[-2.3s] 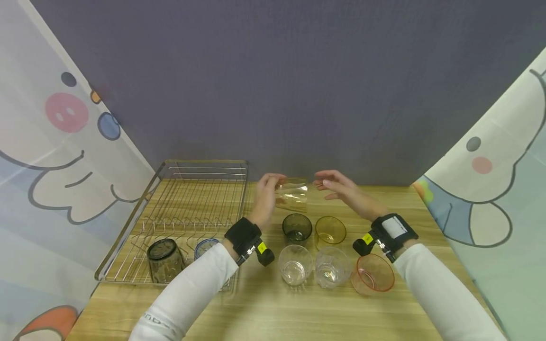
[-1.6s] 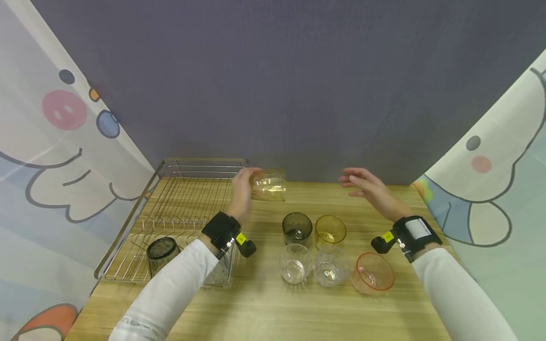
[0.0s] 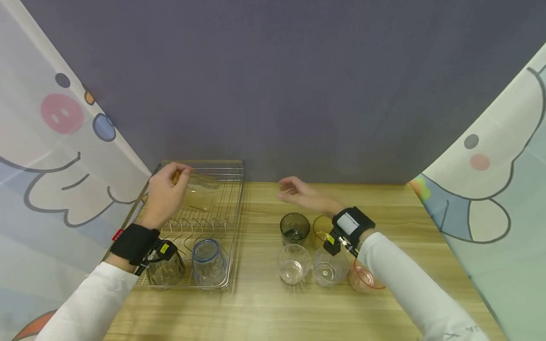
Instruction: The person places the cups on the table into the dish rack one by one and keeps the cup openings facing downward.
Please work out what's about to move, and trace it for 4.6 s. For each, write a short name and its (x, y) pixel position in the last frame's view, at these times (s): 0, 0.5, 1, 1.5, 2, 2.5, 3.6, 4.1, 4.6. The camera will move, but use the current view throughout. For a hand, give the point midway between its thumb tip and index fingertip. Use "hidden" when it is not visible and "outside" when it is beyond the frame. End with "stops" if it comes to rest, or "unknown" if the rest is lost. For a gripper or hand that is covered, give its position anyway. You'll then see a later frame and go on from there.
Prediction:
yellow glass cup: (199, 191) (170, 204) (145, 217) (129, 240) (129, 248) (128, 258) (133, 264) stops
left hand: (184, 170) (156, 183) (139, 194) (128, 213) (126, 223) (119, 232) (127, 246) (132, 250) (136, 247)
right hand: (277, 191) (264, 205) (259, 219) (254, 229) (250, 239) (250, 240) (248, 244) (246, 246) (248, 242)

